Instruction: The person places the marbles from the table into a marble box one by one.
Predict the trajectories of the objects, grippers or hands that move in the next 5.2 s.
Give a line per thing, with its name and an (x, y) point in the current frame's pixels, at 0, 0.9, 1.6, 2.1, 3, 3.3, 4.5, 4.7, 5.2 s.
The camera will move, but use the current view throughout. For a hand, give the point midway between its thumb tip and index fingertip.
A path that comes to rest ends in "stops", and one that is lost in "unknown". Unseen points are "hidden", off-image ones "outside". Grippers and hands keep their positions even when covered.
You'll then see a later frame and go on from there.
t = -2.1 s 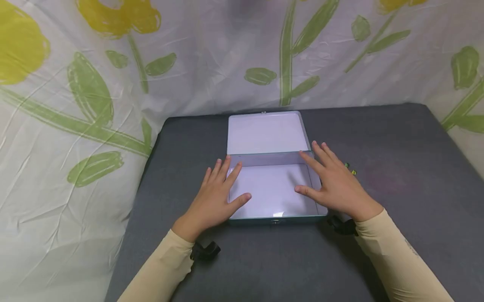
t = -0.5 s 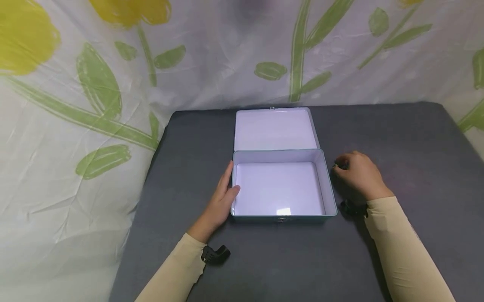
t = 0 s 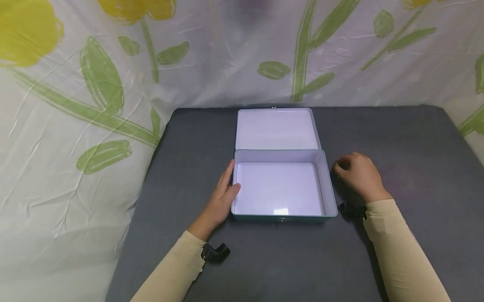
yellow-green marble: hidden (316, 134) (254, 146) (241, 160) (246, 167) (245, 167) stops
right hand: (331, 165) (311, 136) (251, 148) (237, 162) (242, 169) (243, 170) (240, 157) (250, 152) (279, 143)

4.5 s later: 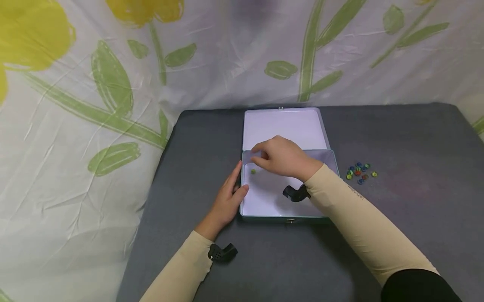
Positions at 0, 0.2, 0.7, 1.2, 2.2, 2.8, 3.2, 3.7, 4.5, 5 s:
teal glass marble: (368, 166) (368, 166) (368, 166) (368, 166) (368, 166) (368, 166) (367, 164) (369, 159) (333, 134) (303, 124)
right hand: (247, 158) (257, 152) (288, 143) (319, 145) (358, 154) (362, 163) (362, 165) (364, 159) (329, 135) (300, 127)

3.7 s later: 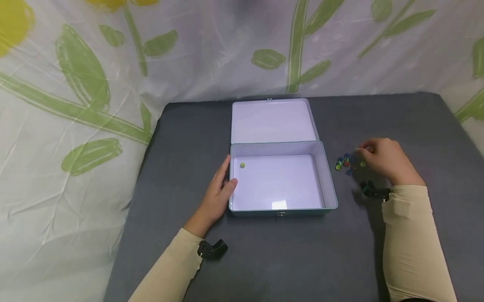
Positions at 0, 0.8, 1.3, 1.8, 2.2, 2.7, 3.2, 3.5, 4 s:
teal glass marble: (357, 150) (322, 126) (290, 116) (265, 124) (255, 135) (248, 149) (249, 158) (251, 163) (251, 163)
right hand: (352, 150) (318, 127) (289, 119) (265, 127) (253, 138) (245, 152) (248, 162) (249, 165) (251, 165)

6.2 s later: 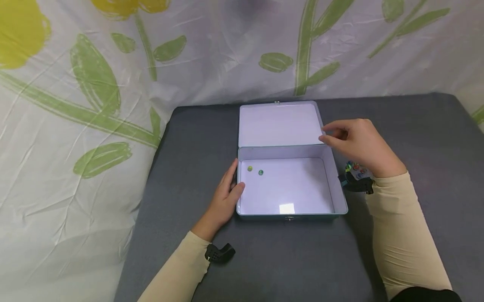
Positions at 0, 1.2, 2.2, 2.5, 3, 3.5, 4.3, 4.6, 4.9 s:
blue glass marble: (356, 158) (356, 158) (356, 158) (357, 157) (347, 149) (327, 139) (283, 141) (272, 147) (268, 155)
right hand: (316, 137) (353, 155) (353, 156) (354, 155) (343, 150) (323, 140) (282, 142) (270, 147) (266, 156)

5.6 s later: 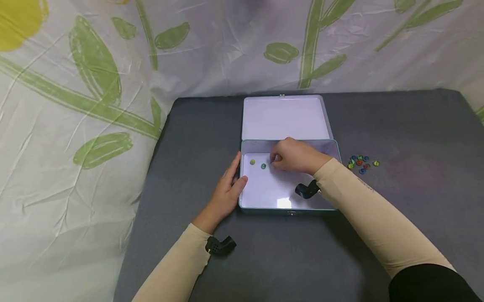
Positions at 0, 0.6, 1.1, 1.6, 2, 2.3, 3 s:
right hand: (269, 163) (267, 165) (266, 161) (267, 151) (279, 142) (299, 134) (329, 137)

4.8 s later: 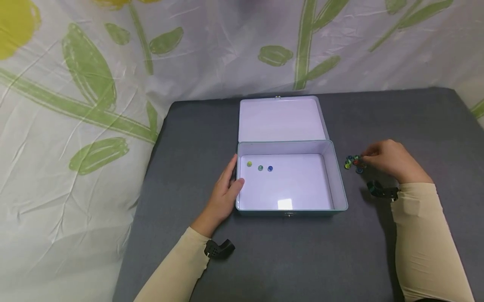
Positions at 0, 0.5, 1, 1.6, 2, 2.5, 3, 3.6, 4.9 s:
blue glass marble: (361, 157) (365, 152) (352, 143) (306, 137) (281, 140) (263, 144) (261, 159) (265, 165) (265, 168)
right hand: (357, 158) (359, 154) (346, 144) (303, 139) (279, 142) (259, 146) (258, 161) (263, 165) (262, 151)

